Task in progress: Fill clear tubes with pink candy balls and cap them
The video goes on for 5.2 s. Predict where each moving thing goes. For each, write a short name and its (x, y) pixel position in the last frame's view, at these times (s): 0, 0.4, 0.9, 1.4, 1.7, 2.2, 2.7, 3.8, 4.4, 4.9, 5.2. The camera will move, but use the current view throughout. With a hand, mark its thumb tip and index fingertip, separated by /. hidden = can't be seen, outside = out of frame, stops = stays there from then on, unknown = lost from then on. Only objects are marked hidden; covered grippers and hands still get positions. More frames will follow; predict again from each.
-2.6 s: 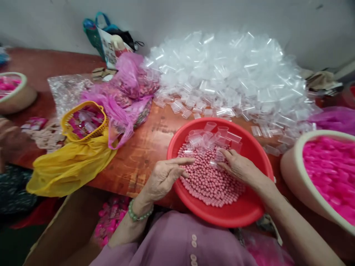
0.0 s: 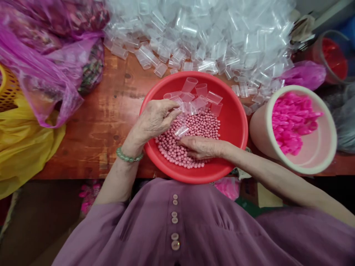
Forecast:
clear plastic tube: (182, 133) (184, 136) (193, 133) (191, 135) (191, 136) (184, 129) (195, 143) (188, 135) (191, 142) (197, 149) (195, 149)
left hand: (182, 111)/(182, 111) (183, 140)/(189, 119) (192, 139)/(195, 135) (195, 142)/(187, 145) (195, 144)/(198, 137) (195, 142)/(194, 131) (203, 155)/(203, 144) (190, 151)/(197, 129) (197, 143)/(193, 137) (199, 158)/(199, 150) (200, 162)/(196, 151)
right hand: (188, 152)/(181, 150) (187, 145)/(178, 136) (198, 138)/(188, 126) (191, 143)/(194, 139) (186, 146)/(188, 137) (197, 141)/(204, 111) (200, 148)/(200, 133) (190, 149)/(193, 125) (201, 143)/(200, 131) (192, 156)/(193, 145) (189, 159)/(198, 153)

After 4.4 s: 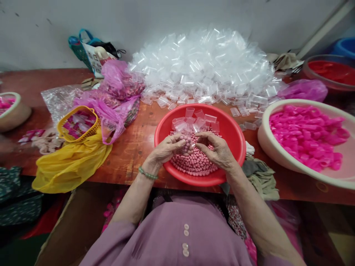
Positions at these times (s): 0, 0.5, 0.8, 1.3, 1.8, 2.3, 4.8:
clear plastic tube: (186, 143) (192, 149) (191, 149) (190, 148) (190, 148) (187, 137) (211, 155)
left hand: (188, 142)/(189, 141) (192, 153)/(195, 150) (194, 157)/(193, 152) (194, 155)/(193, 152) (193, 154)/(193, 151) (189, 142)/(190, 138) (216, 164)/(215, 164)
right hand: (195, 145)/(193, 136) (189, 154)/(190, 148) (187, 157)/(194, 153) (187, 157)/(194, 155) (186, 157)/(196, 154) (192, 149)/(194, 139) (274, 133)/(283, 133)

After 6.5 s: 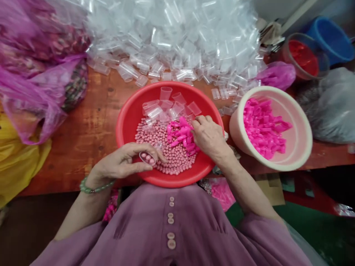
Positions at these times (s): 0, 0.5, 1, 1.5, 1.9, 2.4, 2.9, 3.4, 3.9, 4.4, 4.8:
clear plastic tube: (148, 158) (142, 143) (142, 138) (143, 139) (147, 142) (151, 141) (147, 136) (147, 134) (142, 134) stops
handful of pink caps: (183, 134) (158, 145) stops
pink cap: hidden hidden (164, 134) (158, 136) (157, 129) (163, 130) (160, 134) (154, 125) (141, 119) (144, 121) (142, 123)
left hand: (155, 166)/(159, 164) (152, 147)/(153, 141) (155, 138)/(153, 133) (155, 138)/(155, 129) (155, 136)/(155, 129) (163, 141)/(163, 136) (157, 139)/(159, 132) (153, 133)/(159, 127) (148, 143)/(154, 133) (150, 139)/(154, 136) (150, 136)/(153, 136)
right hand: (192, 130)/(189, 126) (166, 139)/(168, 135) (167, 135)/(165, 128) (160, 147)/(155, 141) (162, 134)/(164, 128) (161, 131)/(158, 122) (158, 138)/(156, 126) (154, 128)/(146, 116) (141, 118)/(143, 113) (146, 120)/(145, 115) (146, 123)/(145, 119)

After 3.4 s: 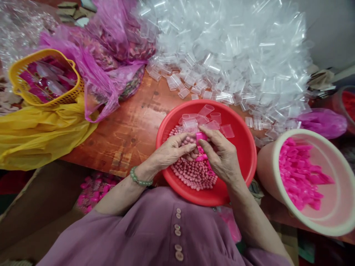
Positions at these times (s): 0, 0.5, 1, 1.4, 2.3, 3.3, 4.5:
clear plastic tube: (190, 143) (188, 143) (189, 143) (187, 142) (185, 144) (73, 183) hidden
pink cap: (201, 138) (194, 130) (194, 132) (191, 134) (189, 136) (77, 174) hidden
left hand: (199, 146)/(201, 140) (195, 154)/(197, 145) (196, 150)/(197, 148) (197, 147)/(196, 148) (196, 146)/(193, 150) (86, 184)/(84, 176) (185, 182)/(185, 170)
right hand: (199, 141)/(196, 128) (196, 130)/(196, 125) (197, 132)/(196, 127) (196, 135)/(194, 131) (183, 152)/(187, 127) (184, 157)/(184, 156) (180, 164)/(184, 167)

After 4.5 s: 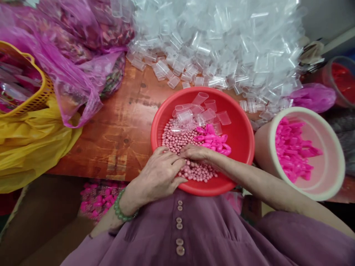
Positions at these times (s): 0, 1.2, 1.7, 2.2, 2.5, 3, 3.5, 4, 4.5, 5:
clear plastic tube: hidden (188, 148) (186, 145) (183, 141) (183, 142) (182, 140) (179, 141) (182, 141) (181, 136) (181, 139)
pink cap: hidden (206, 130) (197, 138) (206, 136) (190, 134) (188, 132) (185, 135) (187, 134) (187, 128) (187, 131)
left hand: (186, 178)/(185, 166) (194, 155)/(193, 150) (193, 151)/(193, 147) (191, 146)/(192, 143) (191, 146)/(192, 142) (189, 143)/(188, 142) (186, 136)/(190, 131) (191, 133)/(194, 132) (190, 134)/(186, 123) (190, 137)/(188, 124)
right hand: (179, 159)/(183, 161) (210, 136)/(200, 124) (205, 139)/(191, 134) (210, 136)/(199, 133) (196, 135)/(188, 131) (193, 137)/(184, 131) (188, 145)/(181, 133) (193, 134)/(195, 124) (179, 148)/(185, 117) (176, 151)/(183, 119)

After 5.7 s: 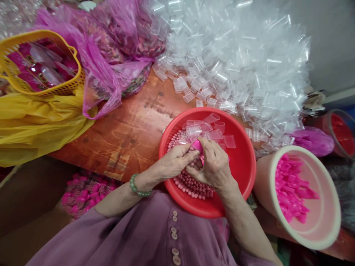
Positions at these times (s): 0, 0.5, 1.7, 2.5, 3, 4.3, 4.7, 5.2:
left hand: (206, 152)/(199, 159) (205, 156)/(200, 162) (104, 171)/(108, 157) (178, 154)/(183, 153) (177, 154)/(183, 153) (196, 168)/(200, 160) (198, 170)/(204, 163) (196, 162)/(198, 156)
right hand: (188, 161)/(196, 135) (186, 165)/(190, 141) (217, 151)/(218, 151) (188, 163)/(185, 160) (182, 163)/(176, 162) (200, 174)/(195, 165) (220, 158)/(216, 154) (207, 163)/(205, 165)

